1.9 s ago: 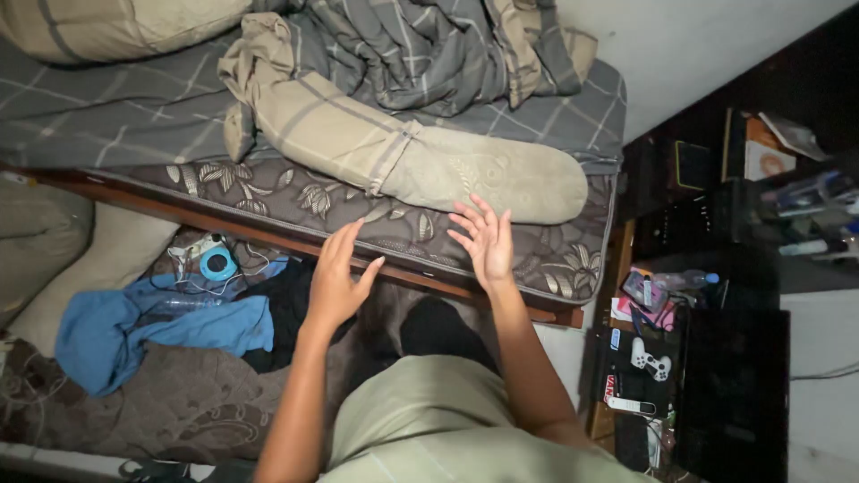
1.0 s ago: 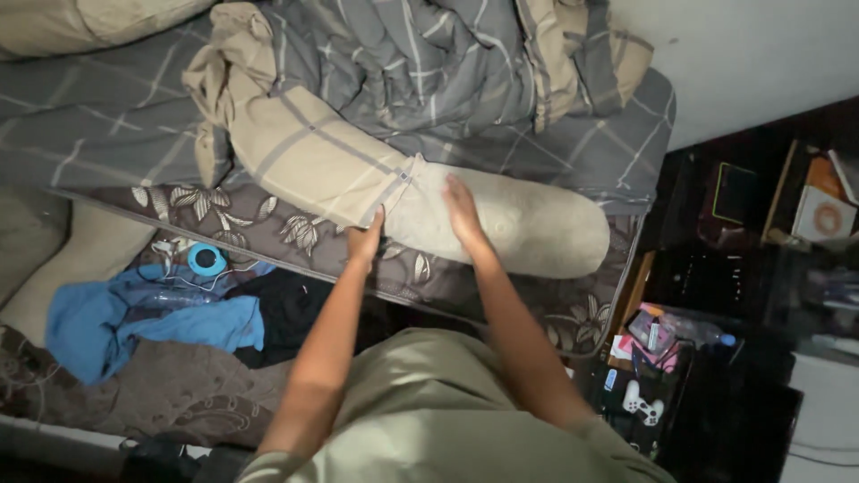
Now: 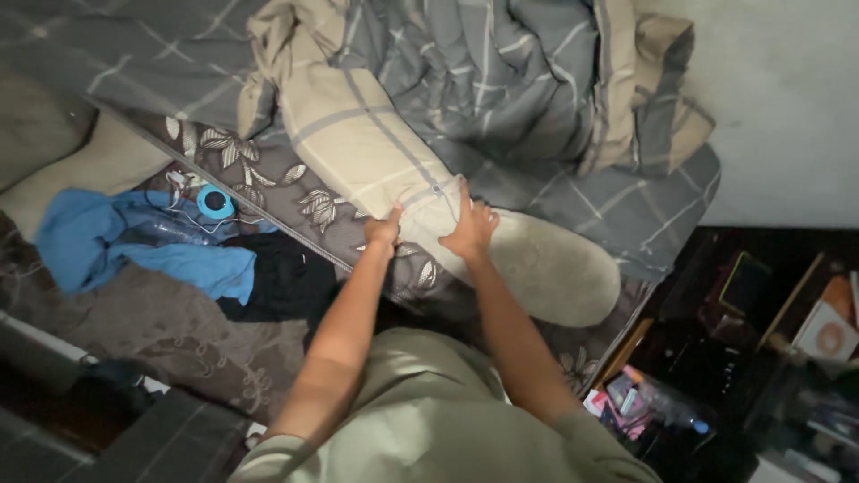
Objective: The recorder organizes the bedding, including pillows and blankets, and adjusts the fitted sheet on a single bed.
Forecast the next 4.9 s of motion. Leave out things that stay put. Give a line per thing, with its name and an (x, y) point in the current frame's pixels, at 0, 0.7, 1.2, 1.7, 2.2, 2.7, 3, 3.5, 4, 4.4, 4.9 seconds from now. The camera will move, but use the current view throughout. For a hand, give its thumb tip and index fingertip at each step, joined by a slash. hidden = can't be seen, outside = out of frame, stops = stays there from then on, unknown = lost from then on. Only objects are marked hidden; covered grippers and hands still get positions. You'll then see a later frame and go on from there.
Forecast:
long beige bolster with plaid cover: (416, 195) (330, 189) (206, 221) (115, 253) (94, 307) (147, 309) (152, 292) stops
left hand: (400, 203)/(386, 211) (283, 212)/(271, 218) (94, 298)/(82, 294) outside outside (31, 435)/(5, 428) (34, 408)/(3, 399) (30, 363)/(0, 348) (60, 299)/(35, 272) (84, 197)/(56, 169) (174, 39)/(144, 3)
right hand: (440, 241)/(465, 177) (335, 275)/(343, 210) (179, 350)/(162, 280) (86, 423)/(66, 357) (66, 468)/(19, 412) (72, 441)/(17, 414) (66, 441)/(9, 413) (62, 386)/(27, 338) (126, 268)/(139, 217) (158, 156)/(177, 111) (225, 24)/outside

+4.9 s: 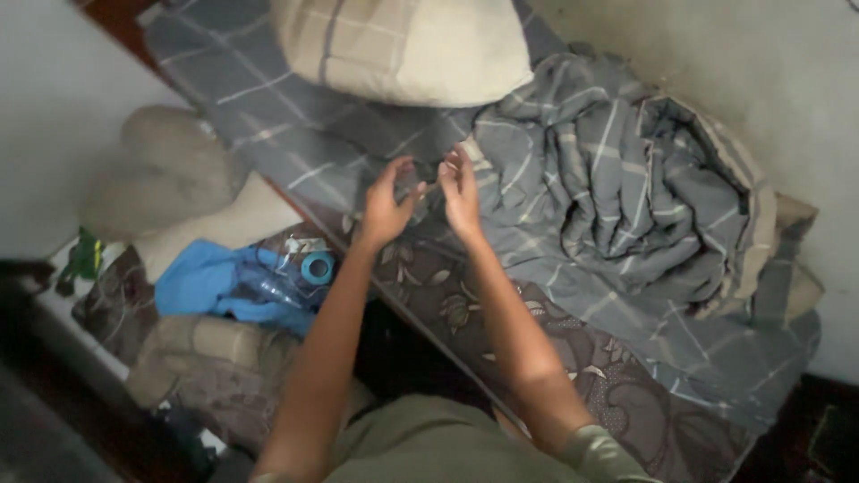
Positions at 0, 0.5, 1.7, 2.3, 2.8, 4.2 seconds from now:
cream pillow with plaid case: (403, 43) (403, 43) (397, 102) (357, 195) (266, 285) (257, 418)
left hand: (422, 186)/(408, 157) (410, 125)/(400, 84) (408, 159)/(406, 160) (347, 246)/(349, 238) (251, 395)/(243, 379) outside
right hand: (445, 168)/(457, 145) (454, 135)/(461, 119) (448, 129)/(432, 136) (392, 198)/(381, 199) (294, 283)/(285, 284) (275, 373)/(283, 347)

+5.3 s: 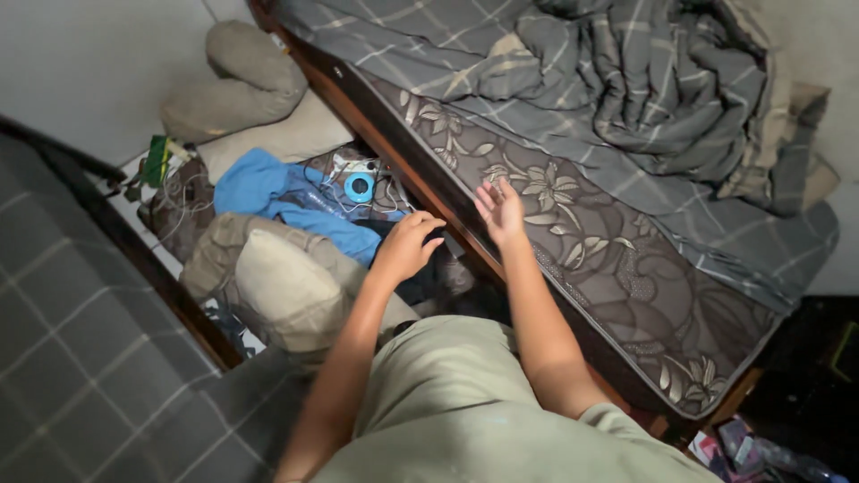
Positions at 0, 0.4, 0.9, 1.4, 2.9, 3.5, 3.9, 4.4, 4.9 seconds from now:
gray and beige plaid blanket: (658, 87) (658, 87) (658, 87) (658, 87) (688, 88) (696, 103) (661, 142) (620, 198) (614, 256)
left hand: (441, 242)/(442, 224) (513, 234)/(520, 206) (625, 214)/(642, 187) (690, 175)/(707, 134) (653, 168)/(626, 161) (668, 184)/(660, 177) (640, 220)/(642, 202) (554, 290)/(583, 202) (554, 330)/(573, 293)
right hand: (504, 179)/(493, 179) (573, 188)/(563, 182) (688, 202)/(669, 192) (732, 204)/(708, 193) (701, 166)/(761, 154) (630, 192)/(664, 149) (602, 211)/(616, 196) (615, 288)/(613, 272) (640, 363)/(618, 335)

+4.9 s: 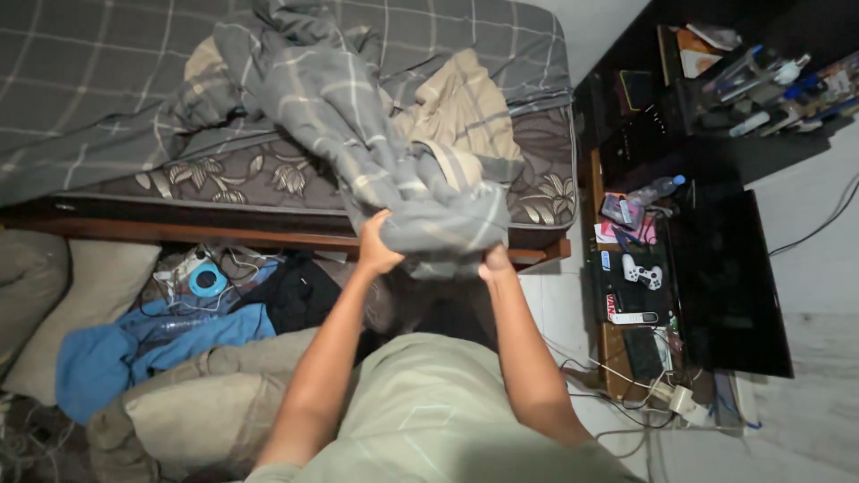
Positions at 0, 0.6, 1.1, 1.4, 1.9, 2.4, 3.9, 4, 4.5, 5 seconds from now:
gray and beige plaid blanket: (396, 161) (427, 175) (412, 223) (395, 239) (323, 322) (254, 462) (300, 437) stops
left hand: (410, 251)/(395, 213) (447, 242)/(420, 238) (481, 301)/(445, 295) (443, 333)/(413, 328) outside/(310, 482) outside (366, 385)/(340, 377) (374, 355)/(348, 347) (404, 212)/(382, 204) (379, 169)/(361, 164)
right hand: (484, 219)/(461, 213) (470, 284)/(519, 211) (482, 303)/(484, 261) (465, 328)/(460, 294) (393, 428)/(365, 371) outside (381, 354)/(373, 333) (389, 329)/(380, 307) (415, 204)/(407, 186) (394, 151)/(391, 138)

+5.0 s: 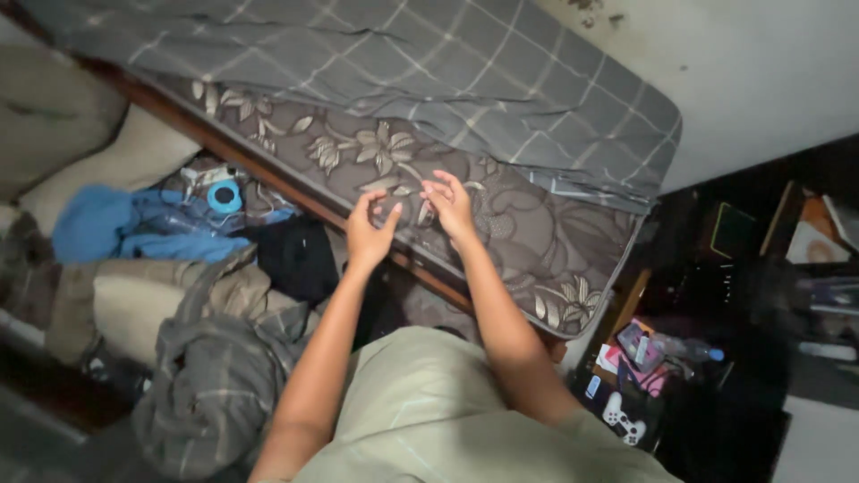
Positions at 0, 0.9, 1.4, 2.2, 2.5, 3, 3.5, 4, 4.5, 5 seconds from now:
gray checked fitted sheet: (403, 60) (403, 60) (444, 70) (467, 30) (452, 36) (442, 47) (457, 75) (421, 102) (405, 106) (399, 126)
left hand: (399, 205)/(385, 191) (432, 154)/(448, 137) (445, 130)/(448, 129) (495, 95)/(485, 83) (473, 91)/(478, 81) (454, 147)/(421, 150) (415, 141)/(426, 138) (423, 180)/(420, 180) (429, 204)/(425, 201) (399, 225)/(418, 217)
right hand: (430, 189)/(435, 173) (470, 156)/(483, 153) (503, 158)/(515, 159) (488, 172)/(486, 172) (521, 150)/(506, 161) (538, 157)/(530, 150) (560, 189)/(554, 187) (477, 265)/(474, 277) (522, 198)/(492, 186) (481, 246)/(468, 245)

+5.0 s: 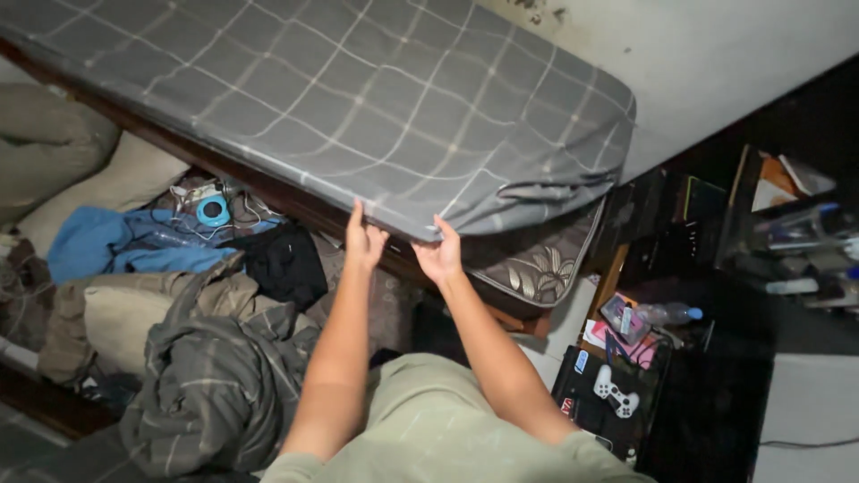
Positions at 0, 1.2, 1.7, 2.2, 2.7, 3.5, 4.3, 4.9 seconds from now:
gray checked fitted sheet: (349, 107) (347, 119) (350, 127) (347, 102) (341, 91) (347, 110) (364, 122) (412, 135)
left hand: (356, 200)/(376, 194) (361, 218)/(366, 212) (369, 268)/(370, 271) (363, 216)/(374, 213) (365, 197)/(376, 188) (364, 252)/(376, 248) (366, 239)/(381, 232) (437, 245)/(445, 245)
right hand: (439, 216)/(427, 217) (423, 237)/(419, 227) (424, 284)/(422, 274) (426, 238)/(421, 230) (433, 223)/(430, 215) (439, 265)/(441, 262) (507, 237)/(492, 226) (536, 264)/(522, 257)

